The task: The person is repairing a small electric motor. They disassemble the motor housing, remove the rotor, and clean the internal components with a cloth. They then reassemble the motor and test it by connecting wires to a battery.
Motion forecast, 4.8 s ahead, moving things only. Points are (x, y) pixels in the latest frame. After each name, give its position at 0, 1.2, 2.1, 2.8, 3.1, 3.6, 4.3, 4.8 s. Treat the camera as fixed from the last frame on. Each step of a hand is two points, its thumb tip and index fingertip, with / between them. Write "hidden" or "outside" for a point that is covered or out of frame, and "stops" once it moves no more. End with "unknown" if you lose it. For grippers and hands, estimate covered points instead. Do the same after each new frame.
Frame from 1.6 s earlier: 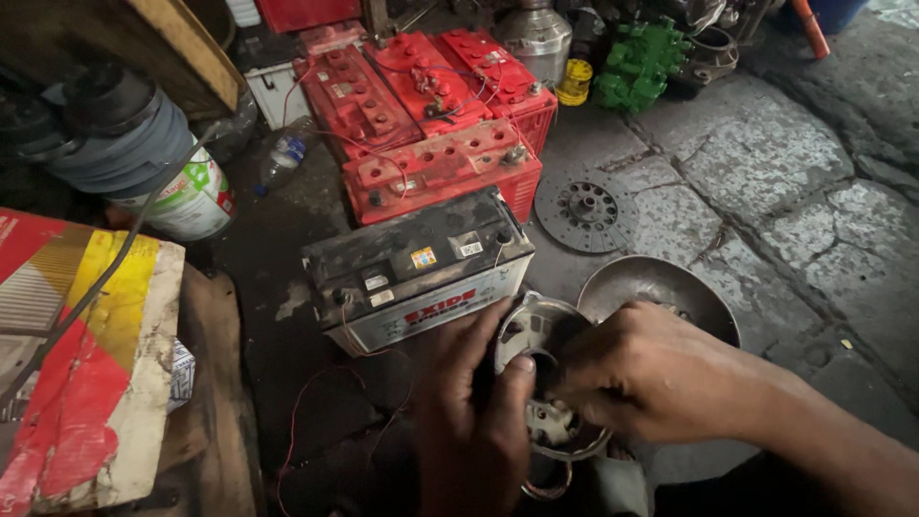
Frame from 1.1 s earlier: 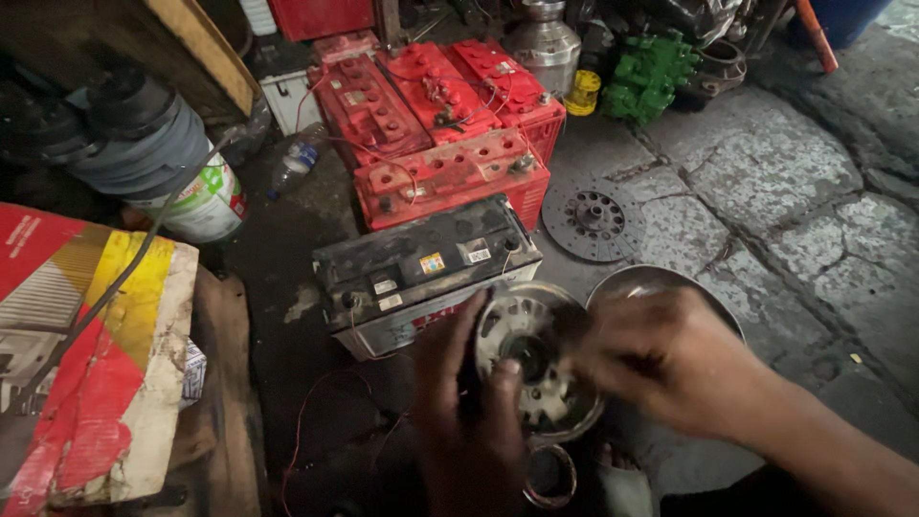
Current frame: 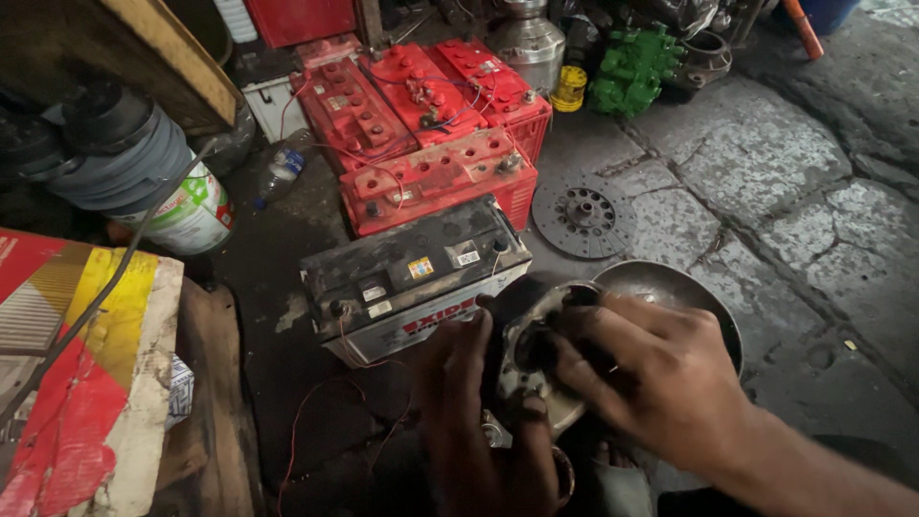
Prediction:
round metal motor end housing: (543, 359) (558, 342) (518, 341) (504, 337) (503, 339) (507, 337) (529, 370) (536, 383)
black plastic bearing sleeve: (536, 349) hidden hidden (672, 328) (646, 282) (644, 258) (537, 362) (534, 377)
left hand: (526, 410)/(477, 319) (530, 411)/(498, 333) (513, 391)/(441, 305) (510, 393)/(426, 303) (506, 389)/(424, 301) (496, 386)/(425, 301) (496, 389)/(465, 298) (492, 370)/(477, 308)
right hand: (566, 353)/(567, 324) (576, 367)/(581, 339) (582, 293)/(589, 328) (638, 351)/(622, 336) (644, 290)/(601, 284) (647, 274)/(615, 252) (564, 349)/(561, 334) (560, 367)/(553, 350)

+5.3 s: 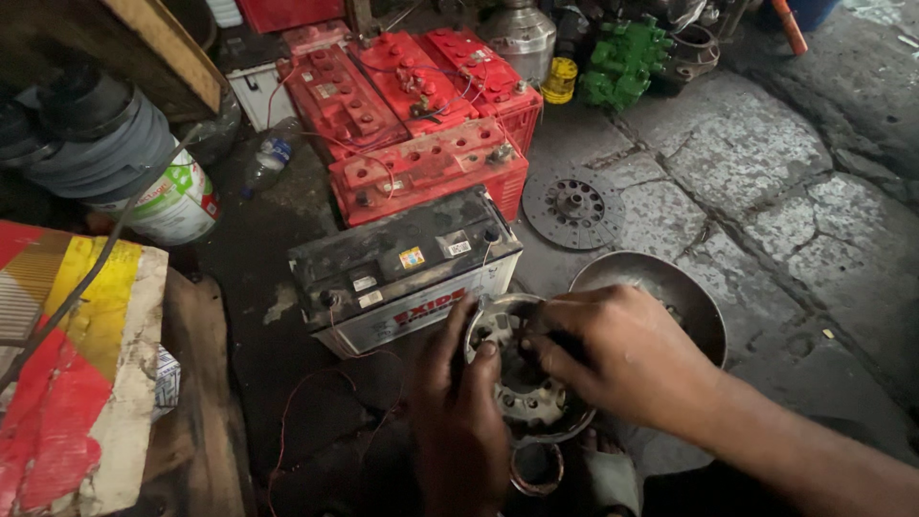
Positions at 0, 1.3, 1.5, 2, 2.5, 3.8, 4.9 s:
round metal motor end housing: (528, 371) (526, 368) (529, 369) (531, 370) (532, 374) (530, 375) (522, 331)
black plastic bearing sleeve: (523, 362) (525, 366) (525, 366) (521, 365) hidden hidden (514, 328)
left hand: (486, 349)/(472, 294) (486, 360)/(467, 298) (492, 357)/(474, 296) (488, 356)/(476, 294) (495, 358)/(479, 303) (494, 360)/(479, 296) (495, 351)/(440, 295)
right hand: (545, 363)/(542, 342) (572, 398)/(517, 370) (552, 413)/(529, 355) (574, 388)/(540, 339) (563, 403)/(522, 365) (566, 406)/(527, 387) (544, 347)/(534, 255)

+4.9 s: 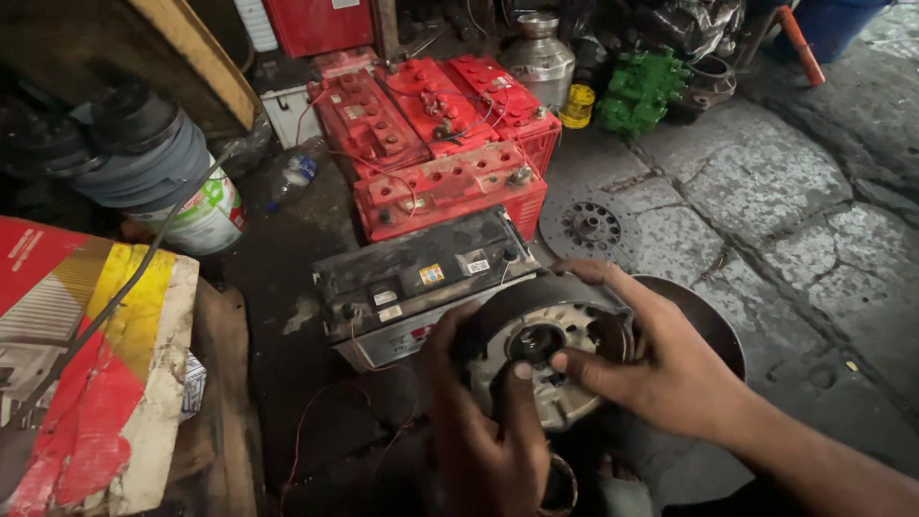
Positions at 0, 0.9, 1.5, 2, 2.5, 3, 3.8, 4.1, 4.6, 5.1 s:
round metal motor end housing: (543, 349) (548, 359) (534, 359) (604, 431) (639, 432) (635, 436) (577, 277) (571, 306) (541, 390) (549, 390)
black plastic bearing sleeve: (536, 346) (540, 353) (528, 353) (567, 378) (626, 415) (617, 403) (562, 275) (570, 310) (539, 394) (549, 391)
left hand: (516, 368)/(464, 311) (518, 373)/(475, 314) (510, 371)/(458, 316) (513, 408)/(483, 338) (571, 391)/(538, 361) (561, 424)/(540, 382) (465, 342)/(448, 314) (409, 358)/(391, 322) (381, 369)/(349, 331) (388, 348)/(347, 316)
right hand: (564, 366)/(556, 275) (565, 369)/(547, 281) (556, 360)/(542, 285) (649, 402)/(664, 360) (630, 361)/(672, 314) (617, 377)/(649, 324) (598, 290)/(608, 286) (589, 320)/(586, 325) (537, 384)/(529, 400) (576, 353)/(598, 365)

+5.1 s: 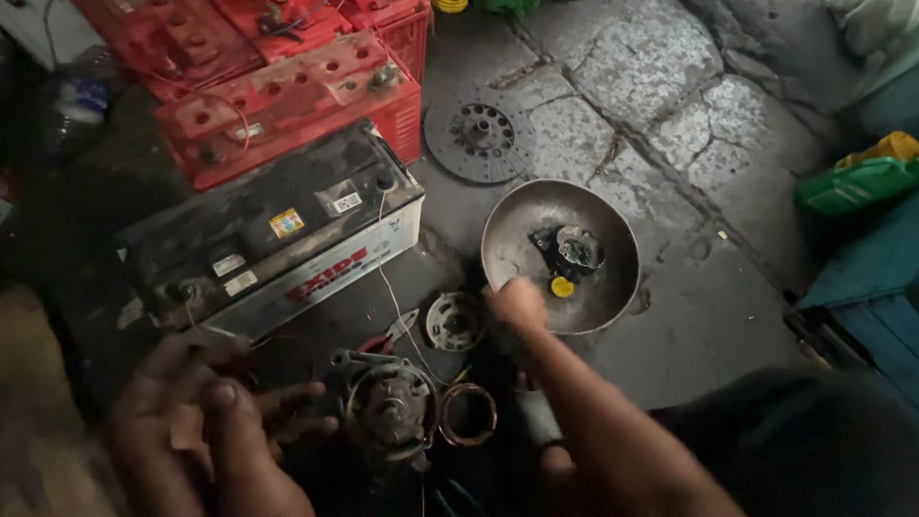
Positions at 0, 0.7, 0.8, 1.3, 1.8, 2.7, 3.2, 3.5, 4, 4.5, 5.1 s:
black regulator and brush holder: hidden hidden hidden (540, 270) (558, 80) (368, 231) (431, 212) (430, 207) (429, 181) (395, 367) (406, 414)
left hand: (195, 361)/(127, 323) (189, 376)/(240, 367) (190, 379)/(160, 313) unknown
right hand: (481, 277)/(505, 285) (563, 263)/(568, 269) (563, 264)/(573, 269) (553, 230)/(555, 233) (587, 14)/(579, 29) (465, 249)/(450, 232) (495, 253)/(483, 204) (472, 267)/(469, 193) (482, 238)/(459, 191) (446, 386)/(388, 349) (466, 446)/(430, 379)

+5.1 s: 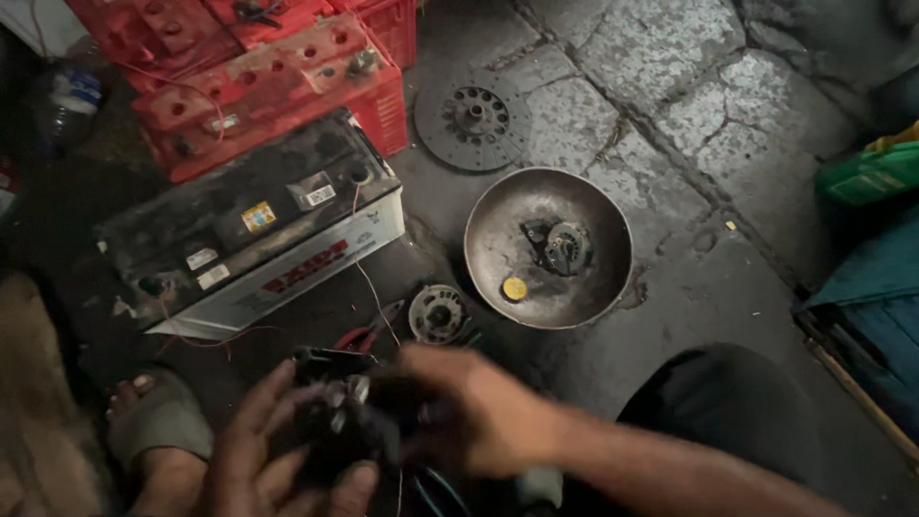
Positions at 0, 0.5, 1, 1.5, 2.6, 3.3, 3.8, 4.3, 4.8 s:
black regulator and brush holder: (352, 416) (518, 287) stops
black regulator and brush holder: (537, 234) (537, 234) (510, 218) (504, 157) hidden hidden hidden hidden hidden
left hand: (362, 447)/(288, 356) (410, 413)/(365, 360) (428, 427)/(402, 394) (453, 392)/(436, 362) (376, 374)/(333, 326) (348, 379)/(317, 345) (370, 370)/(321, 365) (385, 370)/(407, 368) (284, 338)/(318, 353)
right hand: (422, 446)/(385, 379) (511, 299)/(532, 294) (503, 223)/(528, 217) (530, 144)/(526, 136) (381, 297)/(401, 211) (385, 279)/(373, 209) (485, 258)/(499, 260) (459, 294)/(469, 315) (496, 236)/(498, 249)

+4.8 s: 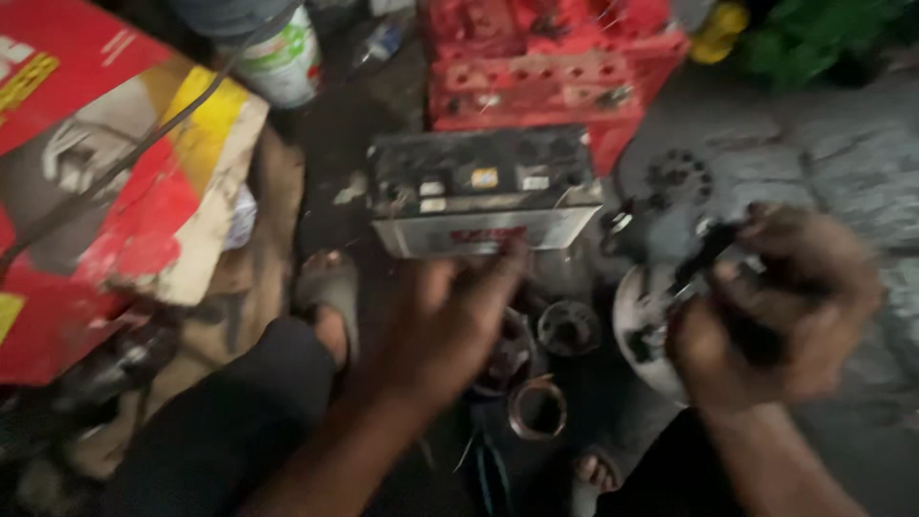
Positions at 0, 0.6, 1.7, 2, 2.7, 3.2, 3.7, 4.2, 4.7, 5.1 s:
black regulator and brush holder: (675, 241) (815, 137) (732, 158) (741, 143) (693, 161) (663, 194) (649, 248) (592, 261) (600, 295) (602, 267)
small metal blade: hidden hidden hidden hidden hidden hidden (588, 275) (562, 281) (540, 286) (527, 288)
left hand: (513, 262)/(514, 290) (369, 345)/(345, 342) (371, 344)/(351, 336) (341, 316)/(314, 307) (346, 327)/(333, 328) (368, 323)/(359, 319) (571, 281)/(565, 296) (565, 303)/(565, 305) (566, 328)/(558, 318) (518, 311)/(521, 298)
right hand: (746, 261)/(743, 272) (786, 177)/(804, 160) (716, 210)/(751, 194) (724, 185)/(781, 180) (671, 195)/(726, 183) (663, 219)/(707, 191) (680, 304)/(706, 316) (610, 273)/(632, 252) (633, 300)/(614, 266) (631, 273)/(616, 253)

